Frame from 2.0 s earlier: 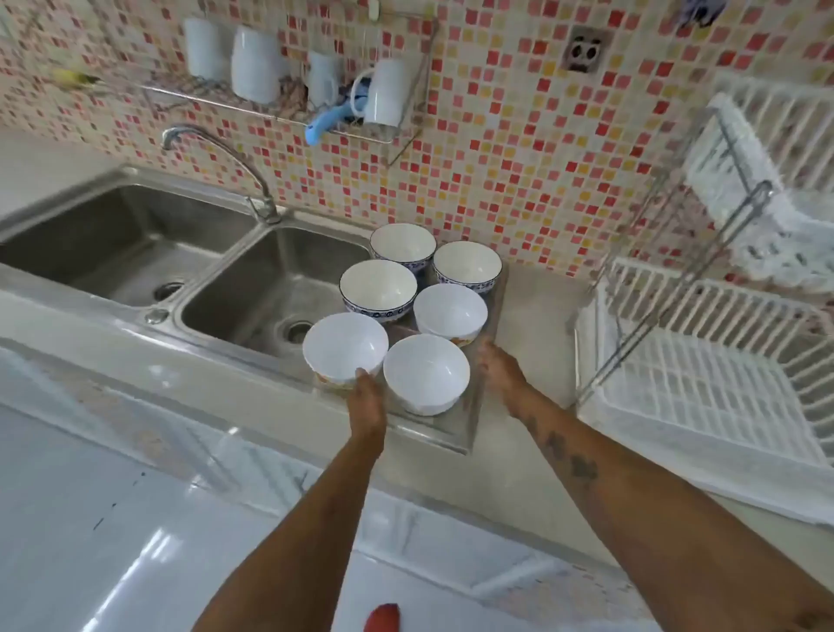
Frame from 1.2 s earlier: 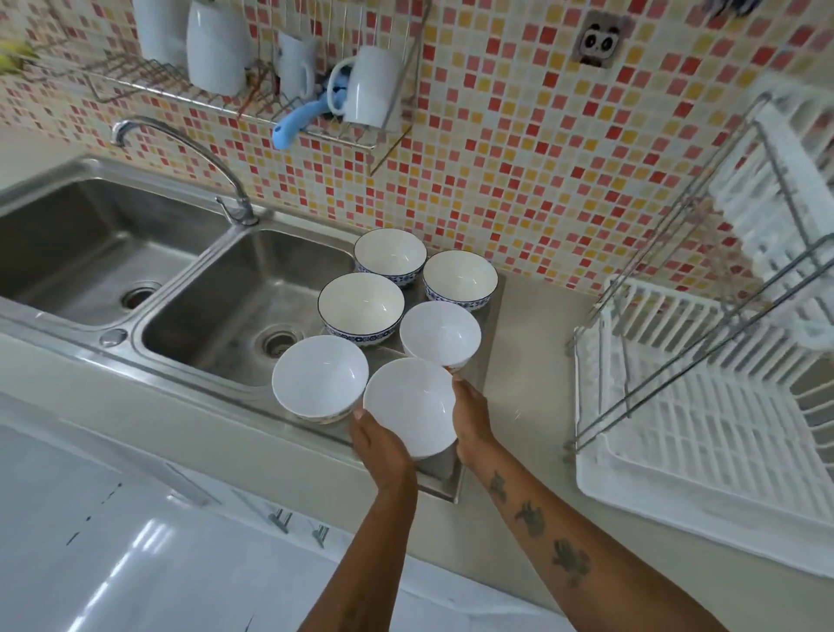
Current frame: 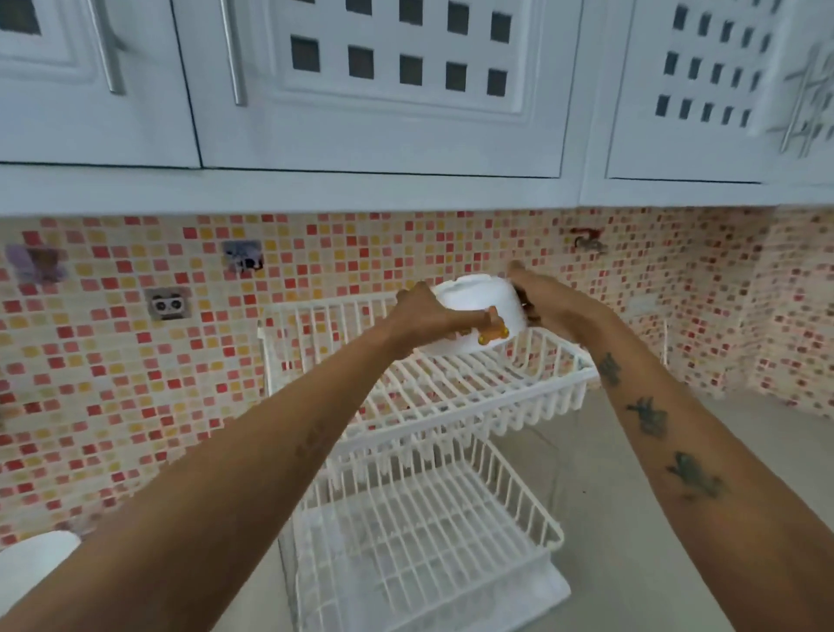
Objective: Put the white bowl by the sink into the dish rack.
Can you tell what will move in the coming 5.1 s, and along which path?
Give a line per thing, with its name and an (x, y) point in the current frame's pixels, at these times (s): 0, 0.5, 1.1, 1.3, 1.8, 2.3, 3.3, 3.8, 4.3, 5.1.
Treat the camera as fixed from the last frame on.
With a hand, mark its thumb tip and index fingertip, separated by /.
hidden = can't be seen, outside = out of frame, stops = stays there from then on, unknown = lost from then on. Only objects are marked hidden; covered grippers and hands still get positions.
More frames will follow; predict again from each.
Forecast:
white bowl with cartoon print: (472, 313) (485, 361) (493, 360) (483, 371) stops
white bowl: outside outside outside outside outside outside outside (152, 522) (475, 280) (490, 336)
left hand: (501, 315)/(466, 310) (506, 377)/(458, 343) (504, 378)/(446, 322) (461, 330)/(398, 295) outside outside outside unknown
right hand: (502, 259)/(486, 293) (493, 331)/(492, 339) (507, 323)/(499, 330) (483, 290)/(472, 284) outside outside outside unknown

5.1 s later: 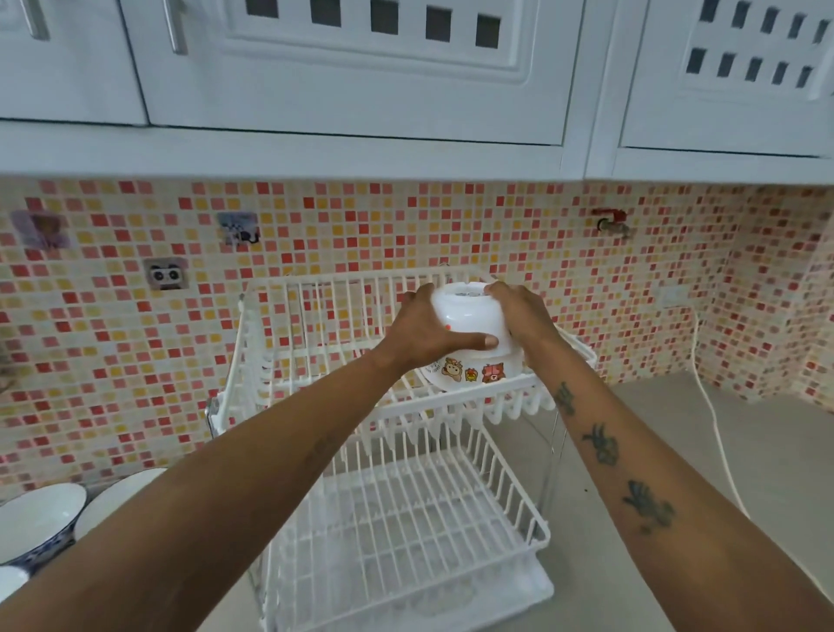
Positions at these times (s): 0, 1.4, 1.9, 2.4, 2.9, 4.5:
white bowl: (469, 319) (466, 341) (454, 361) stops
small white bowl: (62, 610) (62, 610) (62, 610) (62, 610) (88, 606) (371, 245)
left hand: (504, 341)/(452, 303) (473, 349)/(412, 281) (32, 341)/(23, 348) outside (34, 627)/outside (329, 217)/(373, 255)
right hand: (491, 283)/(486, 291) (478, 281)/(484, 267) (64, 290)/(49, 283) (39, 526)/(58, 521) (125, 578)/(130, 569) (431, 186)/(411, 194)

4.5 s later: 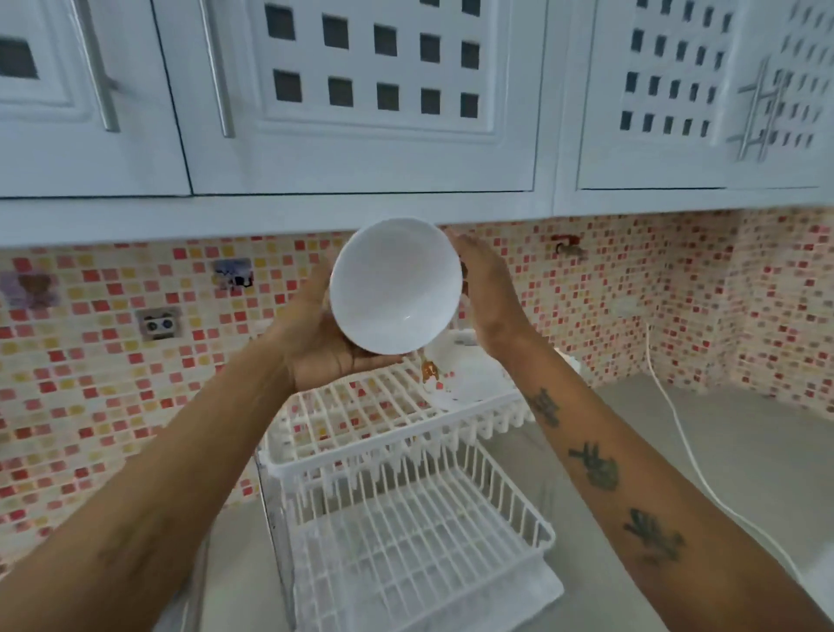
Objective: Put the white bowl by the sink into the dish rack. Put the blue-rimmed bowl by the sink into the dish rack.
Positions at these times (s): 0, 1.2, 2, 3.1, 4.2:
small white bowl: (396, 285) (471, 347) (472, 351) hidden hidden
left hand: (358, 264)/(389, 292) (497, 373)/(447, 329) (460, 359)/(399, 319) outside outside
right hand: (447, 235)/(424, 241) (486, 325)/(487, 330) (497, 308)/(498, 312) outside outside

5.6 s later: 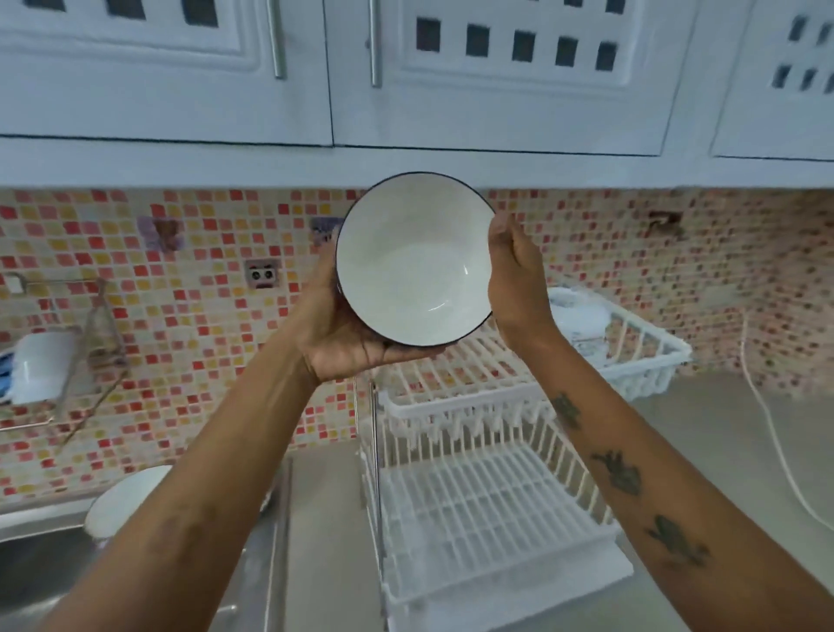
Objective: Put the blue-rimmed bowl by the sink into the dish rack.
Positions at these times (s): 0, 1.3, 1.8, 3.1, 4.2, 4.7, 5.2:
blue-rimmed bowl: (417, 259) (456, 355) (455, 376) stops
blue-rimmed bowl: (230, 491) (230, 491) (230, 491) (230, 491) (234, 454) (220, 330) (446, 285)
left hand: (354, 237)/(421, 271) (476, 384)/(422, 326) (463, 335)/(408, 289) (170, 521)/(177, 532) (207, 471)/(211, 466) unknown
right hand: (498, 217)/(464, 215) (463, 326)/(463, 329) (481, 286)/(476, 298) (247, 463)/(260, 468) (269, 452)/(272, 429) (306, 322)/(276, 270) (532, 218)/(492, 246)

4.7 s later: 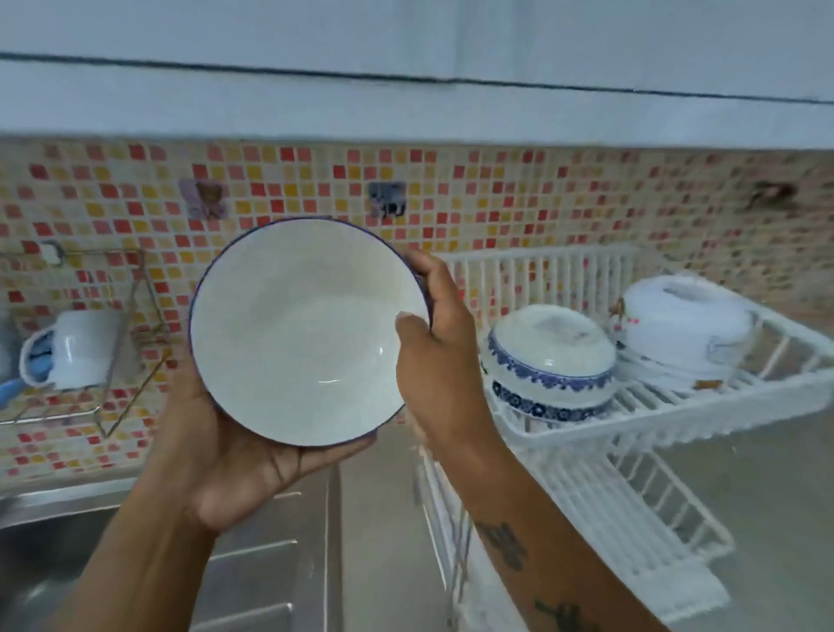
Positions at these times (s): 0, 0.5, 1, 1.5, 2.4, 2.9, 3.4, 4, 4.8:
blue-rimmed bowl: (309, 331) (604, 281) (600, 299) (567, 324) (552, 340) (548, 344) (550, 355) stops
right hand: (404, 318)/(381, 252) (767, 187)/(697, 227) (644, 245)/(600, 271) (594, 280)/(576, 297) (590, 302)/(572, 315) (595, 305)/(579, 314) (531, 264)/(525, 245) (162, 421)/(177, 403) (201, 473)/(216, 459)

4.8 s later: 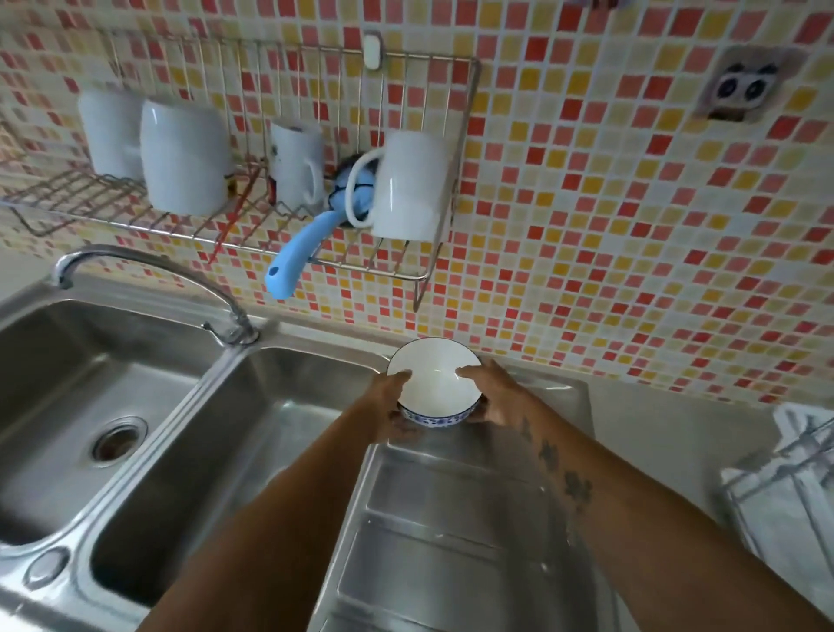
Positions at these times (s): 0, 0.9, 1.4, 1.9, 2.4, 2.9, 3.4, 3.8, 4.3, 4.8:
blue-rimmed bowl: (435, 382) (545, 397) hidden hidden hidden hidden hidden hidden hidden hidden
left hand: (415, 375)/(405, 381) (525, 456)/(520, 403) unknown
right hand: (454, 374)/(462, 360) (624, 402)/(593, 348) unknown

